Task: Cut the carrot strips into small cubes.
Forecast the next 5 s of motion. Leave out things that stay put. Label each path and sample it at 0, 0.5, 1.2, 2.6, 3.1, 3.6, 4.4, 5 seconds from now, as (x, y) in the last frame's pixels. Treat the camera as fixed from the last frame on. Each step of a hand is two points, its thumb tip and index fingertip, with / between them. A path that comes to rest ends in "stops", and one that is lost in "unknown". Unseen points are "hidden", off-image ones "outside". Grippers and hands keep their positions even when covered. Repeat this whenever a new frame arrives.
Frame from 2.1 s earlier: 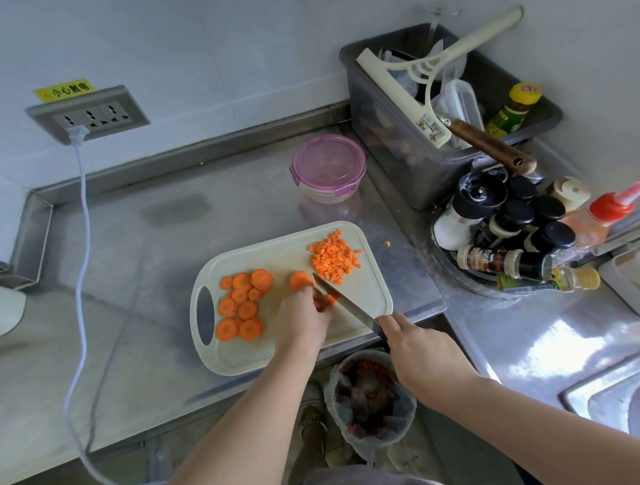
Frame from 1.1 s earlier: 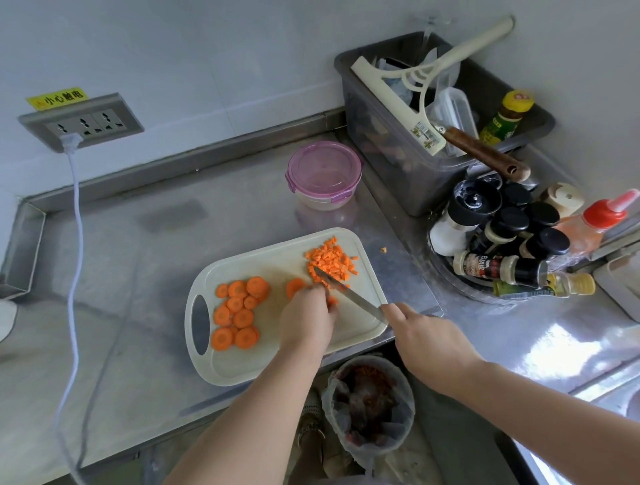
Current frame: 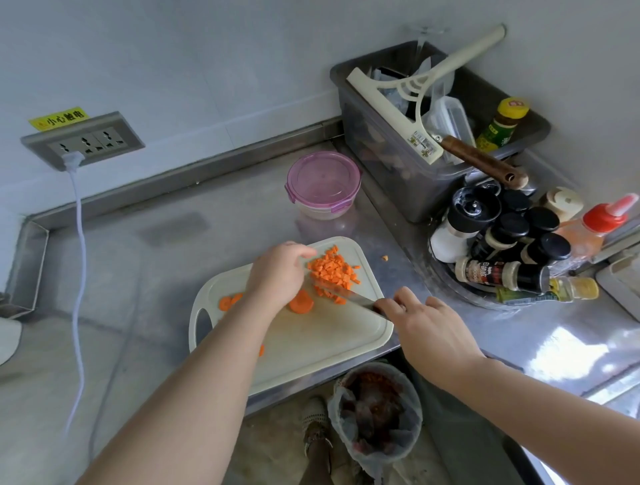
kitchen knife with black handle: (355, 298) (357, 289) (332, 315) (316, 311) (312, 306) (311, 307) (309, 301) (309, 308)
stack of carrot slices / strips: (301, 302) (305, 301) (298, 322) (300, 313) stops
left hand: (289, 256)/(312, 247) (311, 303)/(298, 258) (311, 317)/(279, 281) (304, 307)/(296, 305) stops
right hand: (405, 322)/(375, 295) (387, 309)/(369, 291) (367, 342)/(346, 318) (355, 347)/(333, 321) (358, 343)/(332, 306) (356, 348)/(330, 310) (350, 337)/(328, 307) (350, 351)/(329, 316)

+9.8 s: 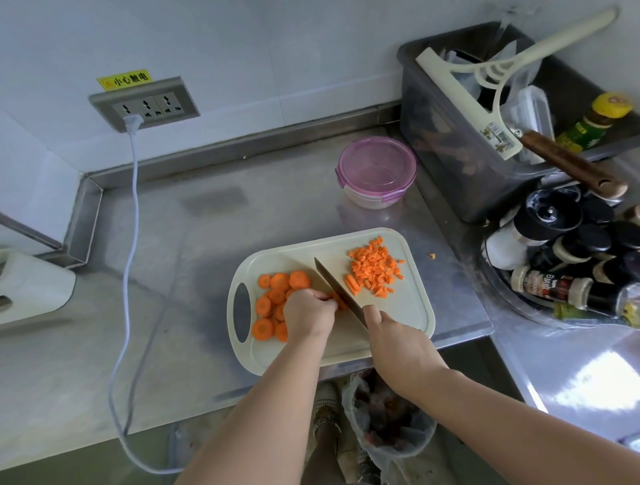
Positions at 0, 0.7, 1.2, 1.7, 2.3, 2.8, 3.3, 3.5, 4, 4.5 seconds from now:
kitchen knife with black handle: (348, 299) (348, 288) (342, 294) (342, 295) (361, 311) (381, 335) (390, 350) (408, 341) (419, 265) (417, 268)
stack of carrot slices / strips: (337, 300) (342, 299) (340, 300) (339, 301) (347, 291) stops
left hand: (330, 297)/(331, 295) (338, 300)/(338, 296) (340, 300)/(340, 296) (334, 297)/(337, 297) (287, 282)/(294, 281) (356, 344)/(359, 328) (344, 331)/(347, 321) (335, 312)/(340, 307) (343, 274)/(366, 258) (337, 274)/(359, 262)
right hand: (382, 343)/(367, 311) (388, 334)/(371, 302) (381, 336)/(365, 306) (382, 339)/(362, 302) (435, 365)/(392, 321) (430, 370)/(393, 340) (449, 374)/(407, 353) (468, 366)/(439, 340) (446, 294)/(433, 279) (444, 298)/(431, 282)

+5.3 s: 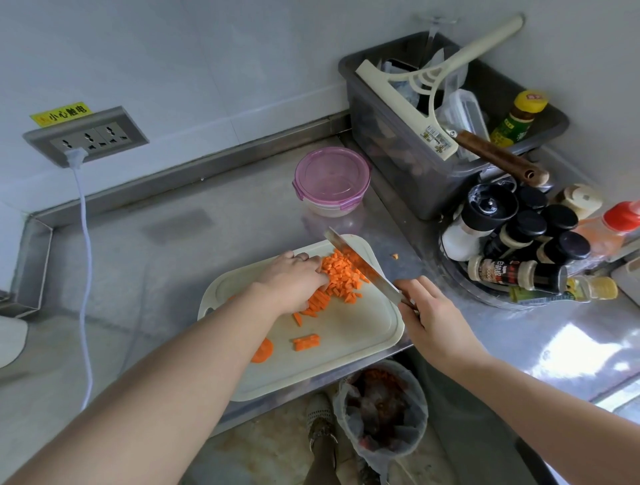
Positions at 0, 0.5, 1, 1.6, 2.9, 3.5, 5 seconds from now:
kitchen knife with black handle: (375, 276) (373, 274) (373, 271) (376, 270) (342, 301) (348, 296) (337, 300)
stack of carrot slices / strips: (316, 302) (319, 301) (319, 302) (319, 302) (316, 336) stops
small bunch of carrot strips: hidden hidden hidden hidden (305, 311) (306, 313) (312, 295)
left hand: (310, 296)/(327, 278) (315, 298)/(324, 277) (316, 299)/(321, 279) (317, 306)/(317, 287) (321, 333)/(315, 313) (306, 313)/(308, 311) (314, 296)/(309, 291)
right hand: (403, 298)/(388, 285) (399, 297)/(386, 284) (400, 292)/(388, 279) (402, 291)/(390, 279) (371, 317)/(357, 302) (377, 312)/(363, 296) (363, 316)/(349, 299)

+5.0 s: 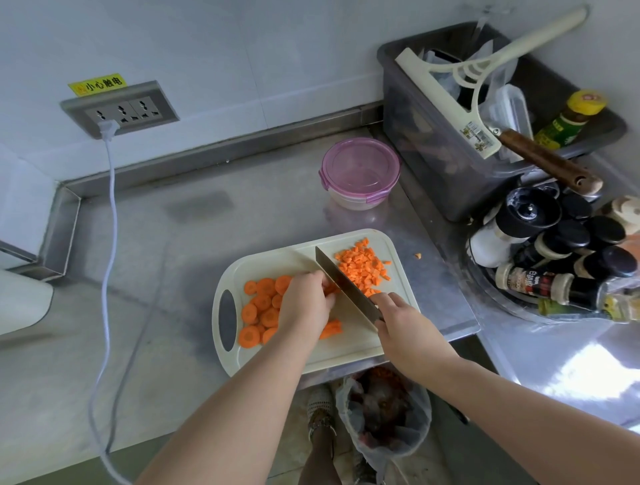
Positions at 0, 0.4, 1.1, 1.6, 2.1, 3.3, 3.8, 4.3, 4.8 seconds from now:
kitchen knife with black handle: (355, 295) (353, 293) (342, 297) (338, 297) (352, 290) (353, 303) (348, 300) stops
stack of carrot slices / strips: (330, 329) (330, 329) (330, 329) (330, 329) (330, 329) (329, 329) (331, 307) stops
left hand: (331, 289)/(326, 282) (330, 294)/(323, 282) (321, 295)/(317, 287) (321, 292)/(316, 291) (327, 288)/(323, 285) (333, 340)/(323, 306) (327, 304)/(321, 294) (325, 305)/(325, 286) (337, 309)/(326, 284)
right hand: (381, 314)/(367, 295) (381, 316)/(367, 296) (382, 338)/(360, 303) (384, 349)/(361, 310) (399, 336)/(374, 303) (384, 323)/(369, 306) (375, 327)/(361, 305) stops

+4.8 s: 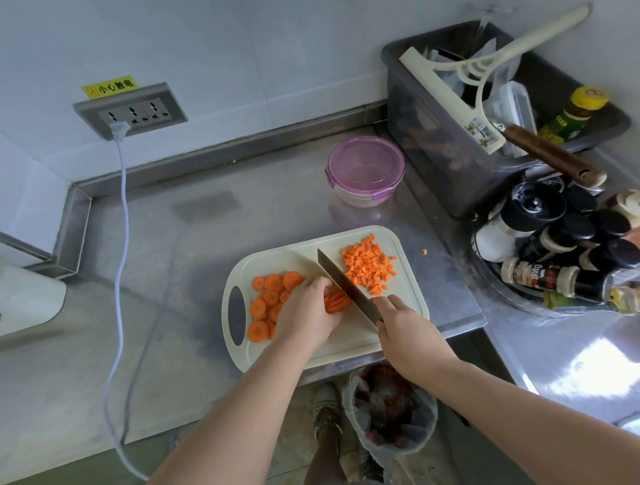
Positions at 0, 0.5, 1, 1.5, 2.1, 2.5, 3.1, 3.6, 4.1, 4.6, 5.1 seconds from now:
left hand: (344, 303)/(333, 280) (342, 297)/(337, 285) (340, 301)/(335, 293) (342, 307)/(334, 289) (338, 301)/(324, 274) (339, 296)/(333, 287) (342, 298)/(333, 286) (340, 295)/(332, 285) (338, 301)/(333, 294) (339, 300)/(334, 292) (338, 293)/(325, 278)
right hand: (379, 318)/(368, 297) (378, 316)/(366, 292) (381, 314)/(368, 291) (381, 316)/(367, 292) (374, 311)/(362, 288) (379, 307)/(364, 285) (392, 323)/(374, 297) (396, 338)/(371, 304) (394, 339)/(369, 310) (390, 323)/(374, 295) (394, 326)/(374, 302)

